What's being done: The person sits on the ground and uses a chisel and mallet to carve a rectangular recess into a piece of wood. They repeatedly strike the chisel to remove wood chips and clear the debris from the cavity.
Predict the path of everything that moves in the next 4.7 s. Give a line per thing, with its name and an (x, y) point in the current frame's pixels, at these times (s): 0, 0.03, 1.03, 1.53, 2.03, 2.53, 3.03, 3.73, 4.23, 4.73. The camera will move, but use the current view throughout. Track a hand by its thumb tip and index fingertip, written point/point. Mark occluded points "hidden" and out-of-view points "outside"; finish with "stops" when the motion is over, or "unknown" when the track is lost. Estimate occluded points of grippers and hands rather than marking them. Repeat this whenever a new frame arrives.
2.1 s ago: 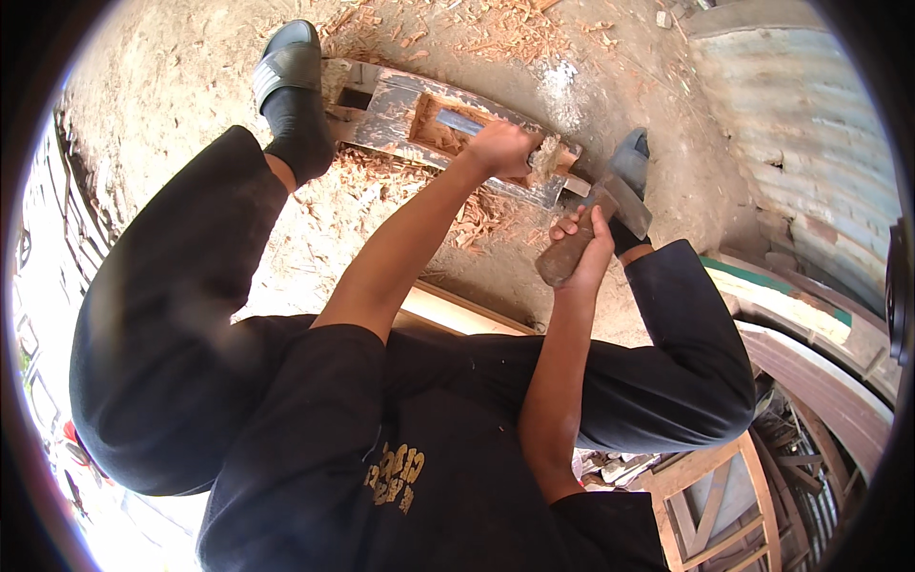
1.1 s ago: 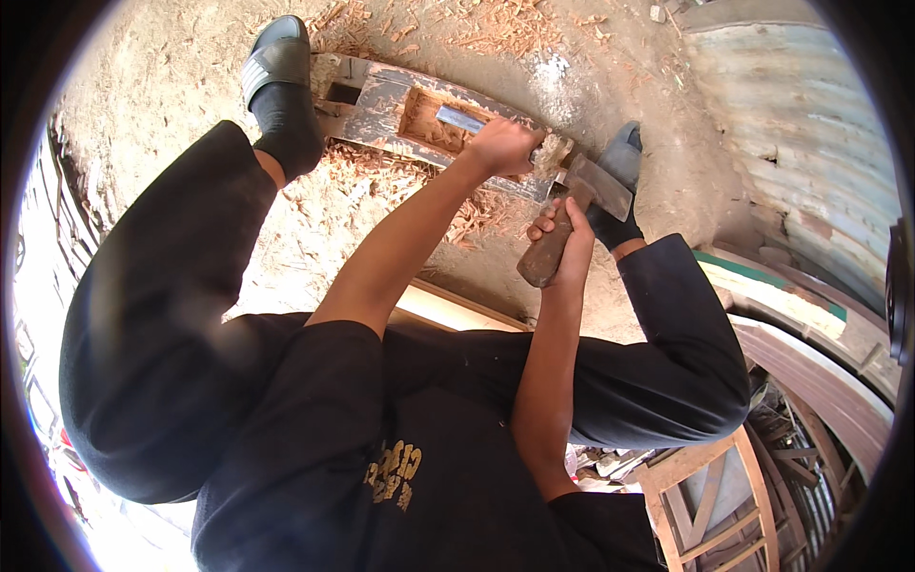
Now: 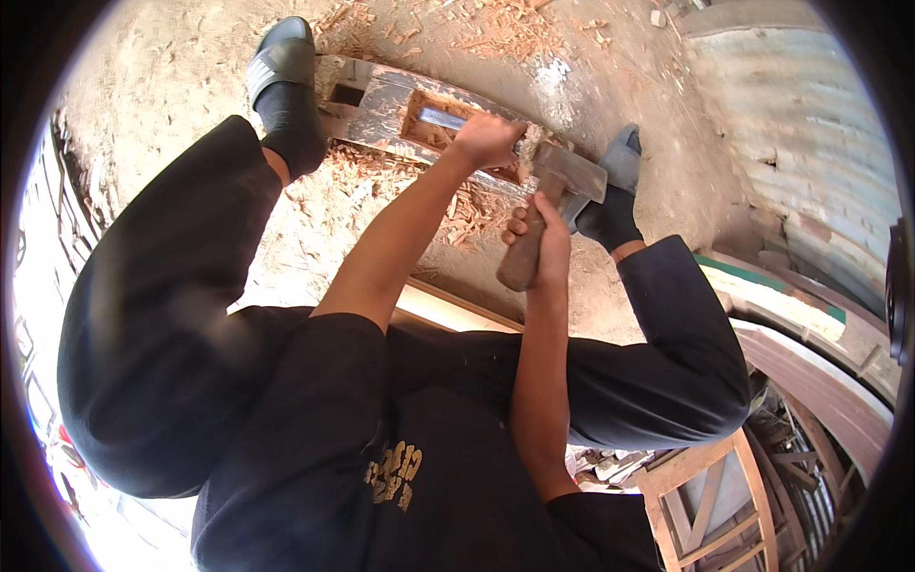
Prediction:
chisel with frayed handle end: (480, 132) (481, 132) (518, 105) (505, 78) (482, 85) (512, 109) (504, 93) (525, 106) (489, 72) (541, 169)
wooden-handled mallet: (545, 209) (549, 212) (559, 216) (564, 205) (574, 222) (559, 225) (554, 223) (558, 224) (560, 225) (610, 263)
left hand: (513, 154)/(520, 137) (511, 154)/(518, 137) (552, 81)/(542, 81) (540, 91)/(533, 87) (508, 61)/(494, 66) (534, 78)/(525, 82) (539, 85)/(535, 74) (552, 87)/(545, 87) (529, 74)/(529, 65) (572, 195)/(576, 180)
right hand: (537, 193)/(529, 197) (543, 195)/(534, 199) (565, 198)/(556, 206) (570, 186)/(558, 194) (580, 200)/(571, 207) (563, 204)/(551, 211) (561, 202)/(549, 209) (562, 202)/(551, 209) (567, 204)/(554, 211) (617, 244)/(602, 248)

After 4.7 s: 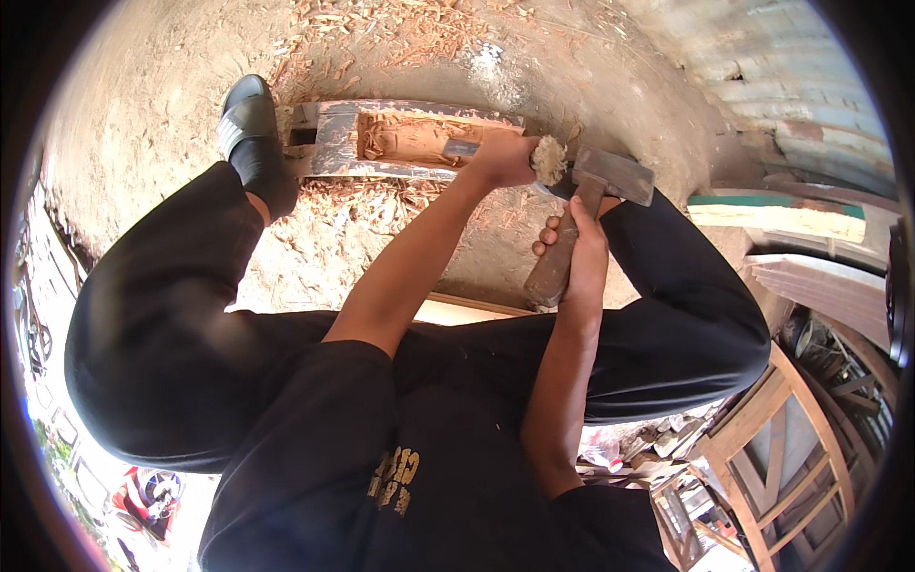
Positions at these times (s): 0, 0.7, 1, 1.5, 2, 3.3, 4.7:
wooden-handled mallet: (579, 219) (582, 225) (583, 220) (586, 215) (585, 214) (651, 196) (592, 198)
left hand: (538, 169)/(538, 153) (535, 187)/(537, 169) (546, 179)/(549, 161) (543, 184)/(544, 167) (548, 175)/(544, 157) stops
right hand: (579, 197)/(568, 206) (583, 205)/(570, 214) (583, 199)/(570, 210) (591, 195)/(577, 204) (589, 193)/(577, 203) (657, 173)/(640, 179) (577, 193)/(576, 199)

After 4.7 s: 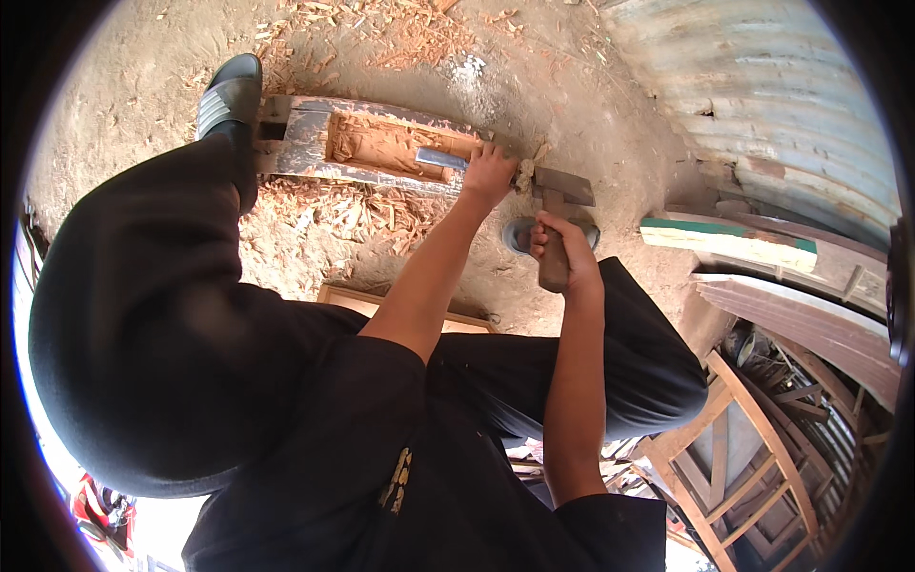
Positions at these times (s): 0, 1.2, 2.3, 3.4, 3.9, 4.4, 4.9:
chisel with frayed handle end: (475, 167) (468, 166) (467, 163) (457, 163) (461, 162) (450, 142) (357, 99)
wooden-handled mallet: (555, 222) (562, 223) (552, 224) (527, 218) (579, 233) (519, 229) (507, 227)
left hand: (510, 185)/(511, 168) (508, 181)/(506, 165) (503, 179)/(503, 160) (495, 177)/(498, 156) (494, 178)/(497, 162) (479, 139)/(476, 127) (384, 58)/(375, 72)
right hand: (541, 217)/(539, 221) (560, 211)/(560, 216) (541, 213)/(544, 222) (512, 218)/(513, 223) (564, 216)/(566, 223) (515, 204)/(521, 206) (493, 214)/(493, 221)

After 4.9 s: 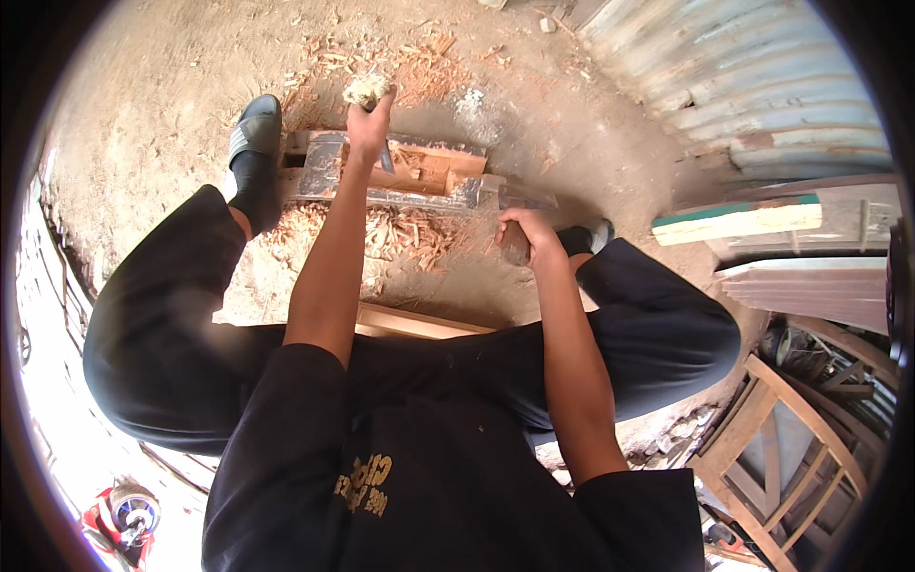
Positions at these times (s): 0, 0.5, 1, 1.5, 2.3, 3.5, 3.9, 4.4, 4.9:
chisel with frayed handle end: (376, 129) (417, 132) (430, 136) (429, 138) (434, 138) stops
wooden-handled mallet: (518, 226) (687, 68) (513, 50) (486, 37) (480, 26) outside (442, 52) (451, 64) (467, 4)
left hand: (394, 92)/(388, 105) (434, 103)/(423, 123) (450, 108)/(432, 117) (450, 111)/(432, 121) (451, 117)/(431, 120) (449, 120)/(433, 126) stops
right hand: (503, 216)/(505, 222) (668, 73)/(658, 77) (505, 59)/(514, 69) (467, 40)/(478, 47) (461, 27)/(465, 37) outside (439, 60)/(446, 65) (445, 72)/(454, 74) outside

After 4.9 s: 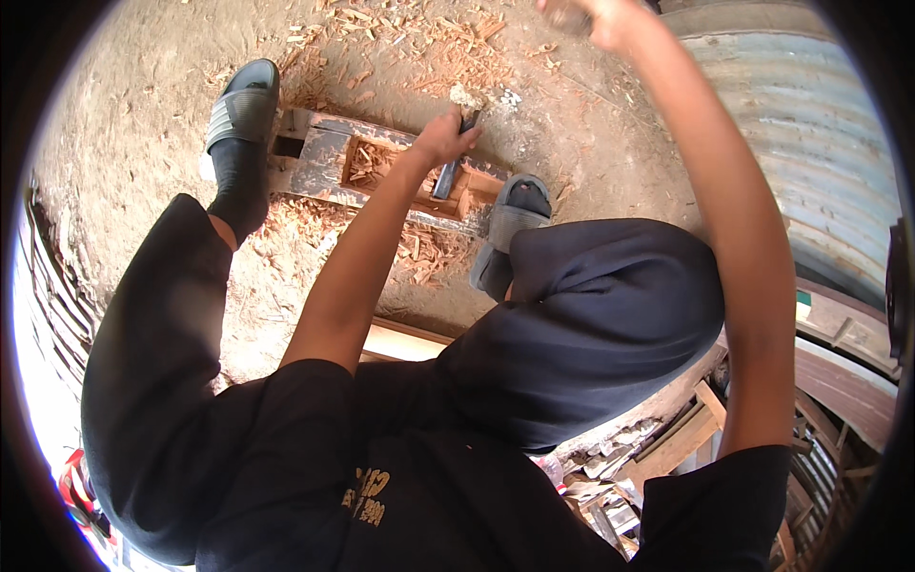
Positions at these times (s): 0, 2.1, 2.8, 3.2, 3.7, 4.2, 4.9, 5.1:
chisel with frayed handle end: (456, 144) (466, 157) (462, 155) (462, 158) (463, 154) (459, 158) stops
wooden-handled mallet: (563, 14) (608, 65) (595, 73) (607, 55) (558, 117) (604, 79) (620, 33) (536, 135)
left hand: (481, 130)/(459, 128) (498, 145)/(470, 133) (496, 146)/(467, 136) (491, 146)/(465, 136) (491, 148)/(463, 138) (488, 147)/(458, 139) stops
right hand: outside (589, 53)/(593, 62) (576, 87)/(582, 93) (579, 58)/(583, 68) (550, 136)/(556, 138) (578, 83)/(585, 90) (613, 35)/(614, 44) (528, 150)/(534, 160)

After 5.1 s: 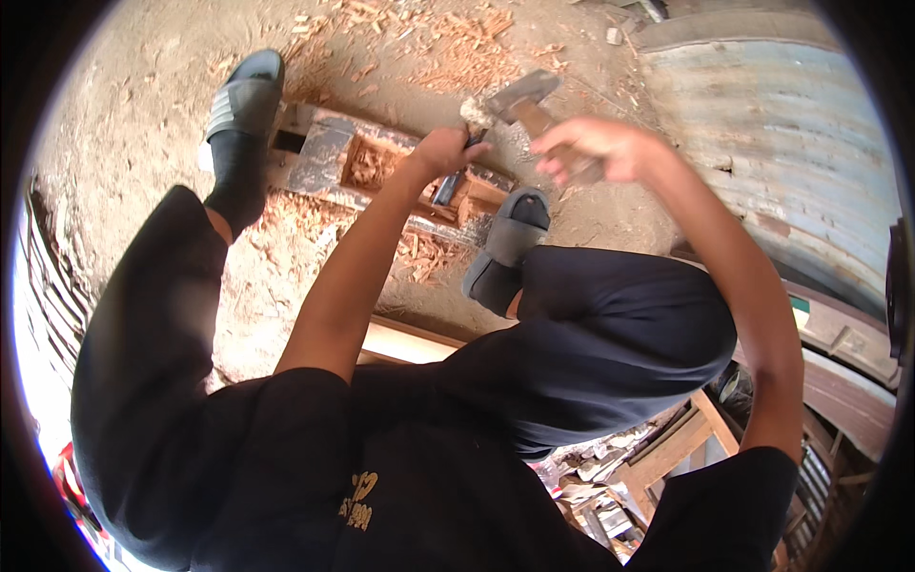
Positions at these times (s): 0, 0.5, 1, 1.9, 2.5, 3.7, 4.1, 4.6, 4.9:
chisel with frayed handle end: (459, 156) (460, 152) (451, 153) (434, 176) (493, 135) (466, 146) (472, 149) stops
wooden-handled mallet: (545, 127) (640, 27) (638, 95) (785, 321) (792, 292) (710, 89) (584, 128) (593, 71) (632, 61)
left hand: (490, 143)/(459, 135) (494, 141)/(462, 133) (487, 134)/(463, 131) (469, 176)/(446, 169) (533, 117)/(520, 121) (503, 121)/(481, 129) (506, 123)/(489, 137) (510, 128)/(492, 140) (511, 129)/(492, 140)
right hand: (537, 142)/(542, 152) (612, 6)/(611, 18) (660, 98)/(634, 111) (825, 263)/(825, 277) (817, 265)/(813, 277) (672, 45)/(674, 49) (581, 132)/(583, 138) (575, 70)/(576, 75) (622, 39)/(619, 50)

